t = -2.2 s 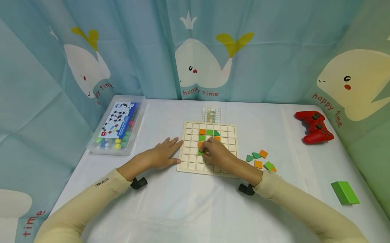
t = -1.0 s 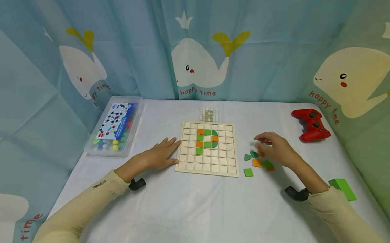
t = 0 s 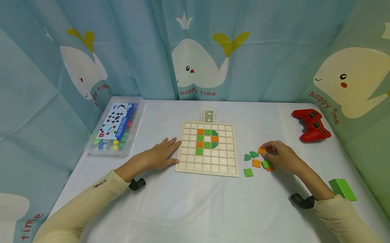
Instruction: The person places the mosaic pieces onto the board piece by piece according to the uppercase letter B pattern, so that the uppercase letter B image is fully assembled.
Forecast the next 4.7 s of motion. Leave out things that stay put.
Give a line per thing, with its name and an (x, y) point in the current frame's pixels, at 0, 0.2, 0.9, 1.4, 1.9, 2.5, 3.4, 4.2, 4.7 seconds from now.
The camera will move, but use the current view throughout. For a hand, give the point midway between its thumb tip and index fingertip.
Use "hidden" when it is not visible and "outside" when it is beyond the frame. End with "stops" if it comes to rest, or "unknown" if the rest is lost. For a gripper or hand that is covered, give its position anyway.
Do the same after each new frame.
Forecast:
orange square tile: (262, 151) (262, 151) (225, 146) (207, 153) stops
teal quarter-circle tile: (254, 154) (254, 154) (254, 154) (254, 154) (254, 154) (254, 153) (254, 152) (233, 149) (216, 153)
right hand: (269, 153) (269, 153) (234, 147) (215, 154) (215, 155) (241, 145) (260, 153) (241, 149) (224, 154)

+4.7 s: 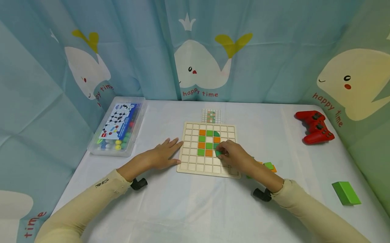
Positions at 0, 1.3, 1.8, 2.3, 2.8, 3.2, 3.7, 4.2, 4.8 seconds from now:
orange square tile: (258, 165) (258, 165) (259, 164) (258, 160) (228, 155) (207, 157) (200, 160) stops
right hand: (226, 155) (264, 152) (266, 164) (265, 160) (236, 155) (214, 159) (208, 163) (214, 160) (269, 162)

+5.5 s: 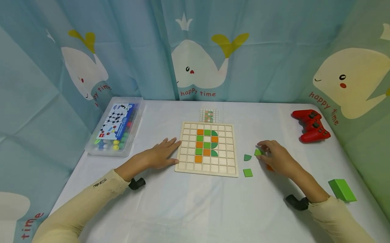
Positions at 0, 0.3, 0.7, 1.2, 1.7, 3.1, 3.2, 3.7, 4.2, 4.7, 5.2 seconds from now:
light green square tile: (258, 153) (259, 152) (258, 150) (229, 153) (215, 160) stops
light green square tile: (248, 173) (248, 173) (248, 173) (248, 173) (248, 173) (248, 173) (248, 173) (248, 172) (242, 164) (207, 164) (198, 167)
right hand: (265, 152) (266, 153) (264, 152) (237, 153) (223, 163) (265, 159) (262, 164) (255, 174) (250, 166) (216, 166) (207, 170)

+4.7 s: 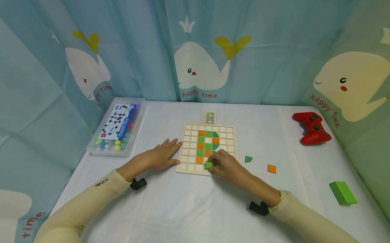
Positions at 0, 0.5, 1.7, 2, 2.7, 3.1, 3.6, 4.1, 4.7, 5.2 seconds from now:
light green square tile: (208, 165) (199, 168) stops
orange square tile: (272, 169) (272, 169) (272, 168) (272, 168) (268, 164) (240, 160) (211, 165) (207, 169) stops
right hand: (217, 166) (208, 171) (277, 167) (277, 169) (273, 165) (246, 161) (218, 168) (214, 172) (216, 171) (254, 157)

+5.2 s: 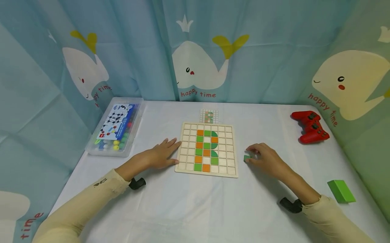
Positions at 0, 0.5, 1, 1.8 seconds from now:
teal quarter-circle tile: (246, 158) (246, 157) (233, 158) (214, 167)
right hand: (252, 156) (253, 158) (240, 159) (221, 169)

